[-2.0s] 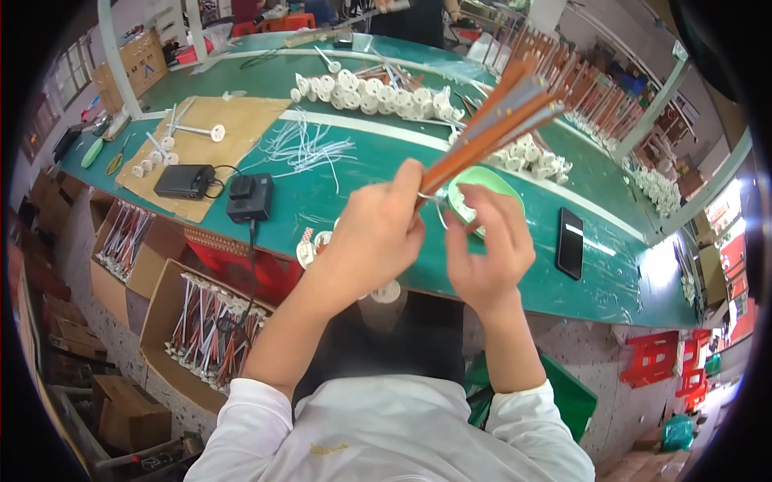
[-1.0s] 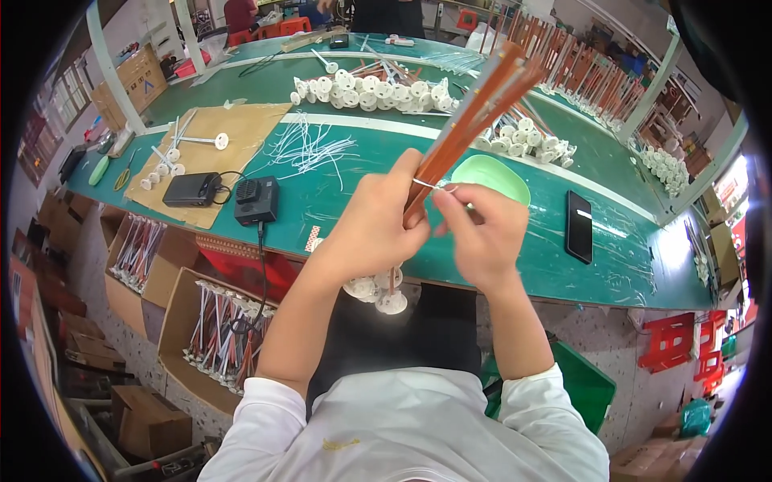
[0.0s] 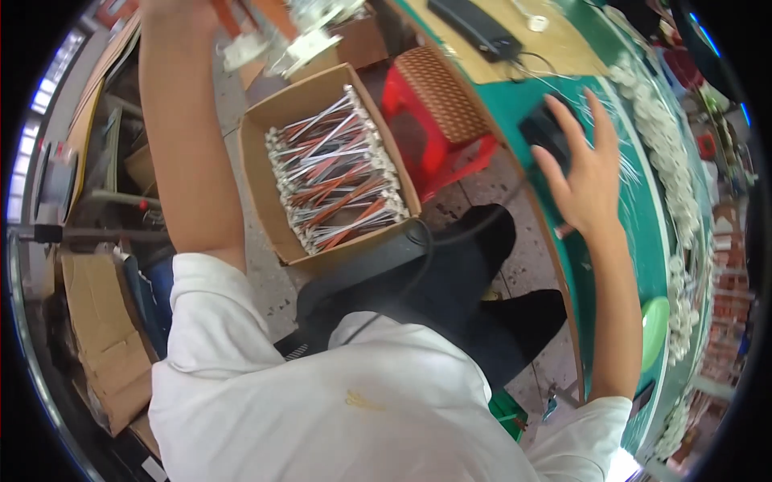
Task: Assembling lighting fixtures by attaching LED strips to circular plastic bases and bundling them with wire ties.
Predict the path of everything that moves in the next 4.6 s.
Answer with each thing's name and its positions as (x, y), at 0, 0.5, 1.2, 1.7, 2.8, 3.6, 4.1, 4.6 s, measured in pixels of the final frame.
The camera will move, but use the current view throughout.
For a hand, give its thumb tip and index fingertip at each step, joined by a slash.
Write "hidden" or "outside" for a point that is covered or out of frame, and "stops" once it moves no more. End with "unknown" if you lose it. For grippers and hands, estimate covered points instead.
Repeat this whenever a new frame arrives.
tied bundle of LED strips with white bases: (253, 18) (282, 117) (337, 246) (342, 244) (343, 240) (334, 203) stops
left hand: outside (293, 122)/(288, 121) (339, 245)/(338, 244) (339, 245)/(340, 242) (327, 253)/(323, 242) (569, 110)/(564, 69) (580, 142)/(574, 88) (560, 133)/(566, 94)
right hand: (551, 149)/(559, 103) (569, 161)/(587, 117) (597, 182)/(631, 140) (599, 187)/(631, 143) (591, 176)/(622, 139) (552, 158)/(582, 112) outside outside

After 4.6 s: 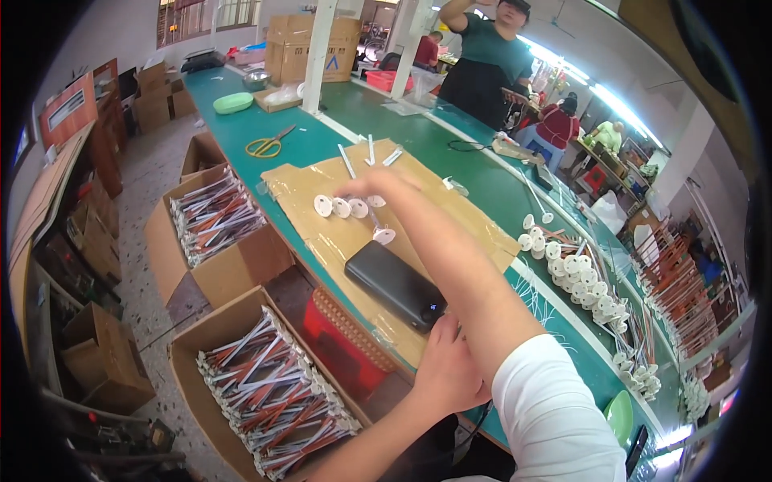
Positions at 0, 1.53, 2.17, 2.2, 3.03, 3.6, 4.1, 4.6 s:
loose bunch of LED strips with white bases: (364, 187) (632, 247) (619, 364) (616, 364) (606, 367) stops
left hand: (505, 369)/(505, 328) (554, 310)/(556, 279) (617, 361)/(607, 373) (613, 364)/(603, 376) (597, 370)/(588, 378) stops
right hand: (354, 194)/(385, 180) (637, 178)/(628, 186) (636, 449)/(656, 451) (631, 452)/(652, 454) (625, 457)/(647, 454) (634, 456)/(648, 454) stops

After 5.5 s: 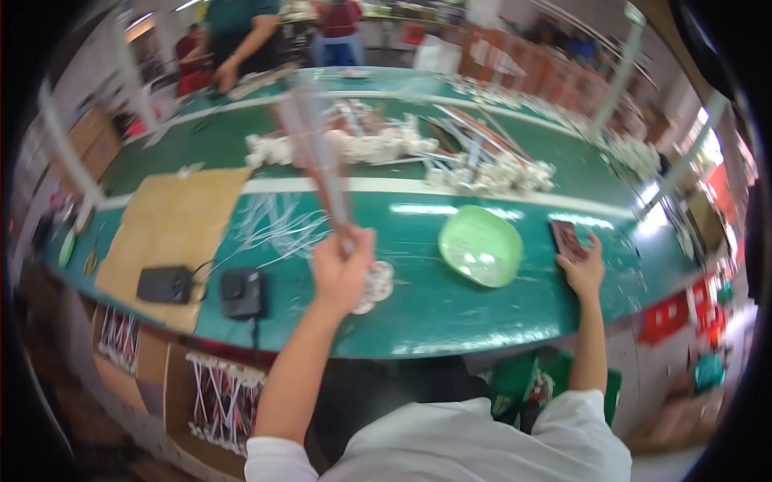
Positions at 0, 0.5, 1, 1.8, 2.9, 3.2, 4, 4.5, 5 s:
loose bunch of LED strips with white bases: (340, 217) (339, 215) (375, 162) (420, 116) (159, 186) (160, 219) (169, 215) stops
LED strip with round white base: hidden hidden hidden hidden hidden hidden hidden (498, 146) (480, 196)
left hand: (370, 233)/(367, 245) (379, 226)/(368, 226) (406, 163)/(412, 176) (463, 121)/(449, 130) (175, 176)/(163, 182) (184, 213)/(171, 217) (455, 192)/(445, 192) (451, 217)/(443, 215) (476, 214)/(491, 224)
right hand: (565, 258)/(593, 233) (446, 189)/(442, 160) (424, 188)/(413, 146) (447, 175)/(432, 118) (532, 138)/(525, 97) (533, 158)/(519, 115) (531, 146)/(527, 134) (506, 159)/(495, 153) (498, 219)/(502, 211)

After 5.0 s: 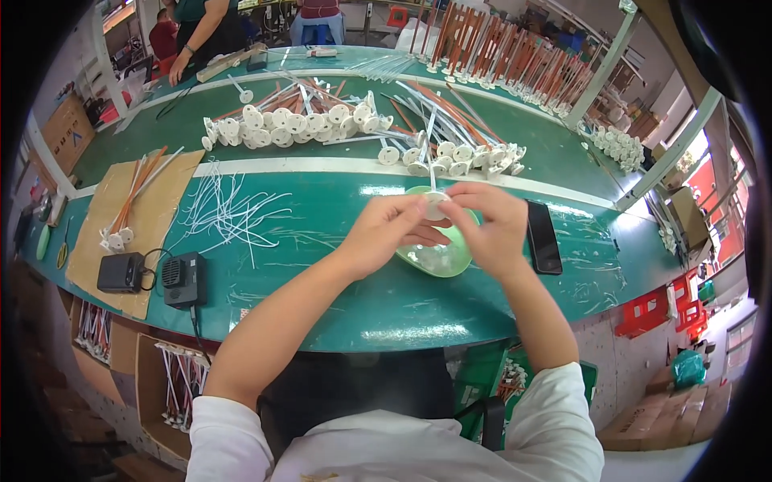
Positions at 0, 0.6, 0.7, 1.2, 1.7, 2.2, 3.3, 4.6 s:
LED strip with round white base: (432, 175) (449, 167) (446, 168) (427, 147) (372, 166) (358, 170) (360, 200) (355, 197)
light green plastic bowl: (435, 235) (435, 235) (435, 235) (435, 235) (408, 248) (395, 259) stops
left hand: (424, 195)/(445, 207) (435, 226)/(453, 222) (433, 226)/(454, 222) (411, 181)/(425, 163) (390, 206)/(396, 192) (402, 214)/(404, 200) (424, 218)/(416, 206) (435, 212)/(428, 185)
right hand: (452, 202)/(457, 192) (445, 240)/(455, 225) (447, 238)/(455, 224) (433, 192)/(434, 179) (444, 218)/(442, 204) (405, 262)/(401, 250) (445, 206)/(454, 180) (452, 196)/(451, 190)

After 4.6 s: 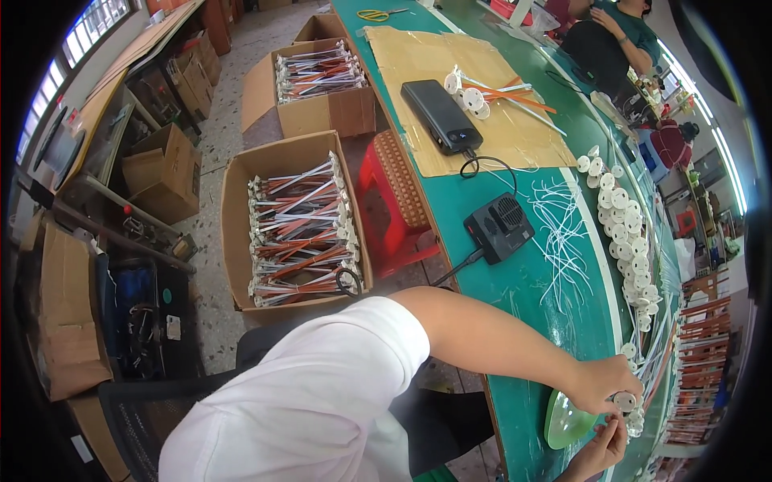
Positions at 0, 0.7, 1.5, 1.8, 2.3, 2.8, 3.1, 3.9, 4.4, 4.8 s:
LED strip with round white base: (635, 380) (660, 348) (643, 394) (641, 397) (645, 351) (538, 80) (546, 96) (568, 148) stops
LED strip with round white base: hidden hidden hidden hidden hidden hidden hidden (640, 375) (652, 370) (657, 306)
light green plastic bowl: (569, 416) (569, 416) (569, 416) (569, 416) (569, 416) (569, 416) (569, 416) (569, 416) (569, 416) (558, 389)
left hand: (612, 418)/(630, 404) (616, 416)/(649, 392) (608, 411)/(636, 391) (603, 415)/(631, 399) (612, 404)/(633, 396) (516, 102)/(515, 87) (511, 122)/(515, 102) (620, 389)/(617, 389) (609, 407)/(609, 409) (637, 356)/(633, 352)
right hand: (618, 417)/(619, 412) (617, 427)/(619, 423) (610, 424)/(617, 425) (610, 425)/(616, 427) (607, 419)/(618, 414) (600, 415)/(605, 415) (606, 415)/(611, 415) (620, 408)/(632, 401) (609, 422)/(623, 418) (587, 408)/(599, 397)

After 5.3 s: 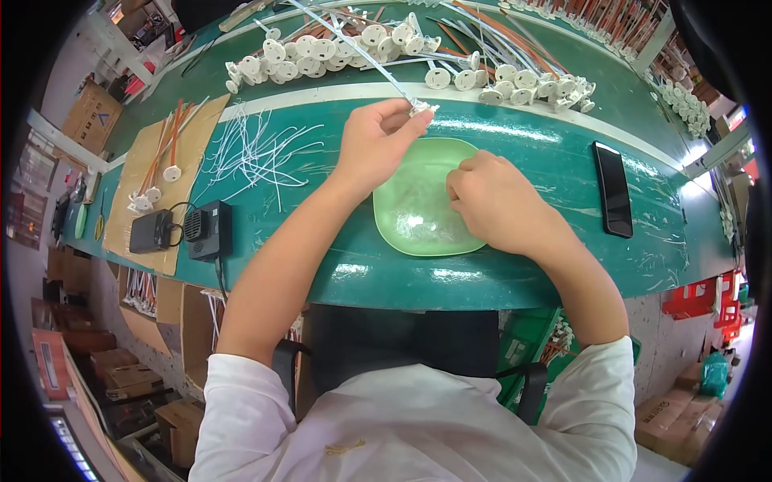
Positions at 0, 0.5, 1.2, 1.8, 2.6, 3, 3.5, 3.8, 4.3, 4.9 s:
LED strip with round white base: (368, 58) (361, 45) (409, 72) (389, 72) (413, 87) (408, 89) (410, 86) (392, 59) (148, 160) (144, 165)
left hand: (432, 113)/(427, 119) (433, 108)/(427, 107) (419, 107)/(448, 96) (396, 90)/(426, 86) (444, 135)/(449, 101) (442, 139)/(444, 104) (455, 150)/(453, 115) (455, 134)/(457, 113) (155, 165)/(148, 175) (243, 123)/(233, 115)
right hand: (469, 203)/(466, 192) (459, 178)/(459, 175) (451, 165)/(450, 159) (441, 162)/(438, 150) (482, 150)/(488, 140) (483, 148)/(489, 139) (480, 156)/(485, 148) (474, 143)/(476, 133) (464, 160)/(462, 155) (486, 83)/(479, 63)

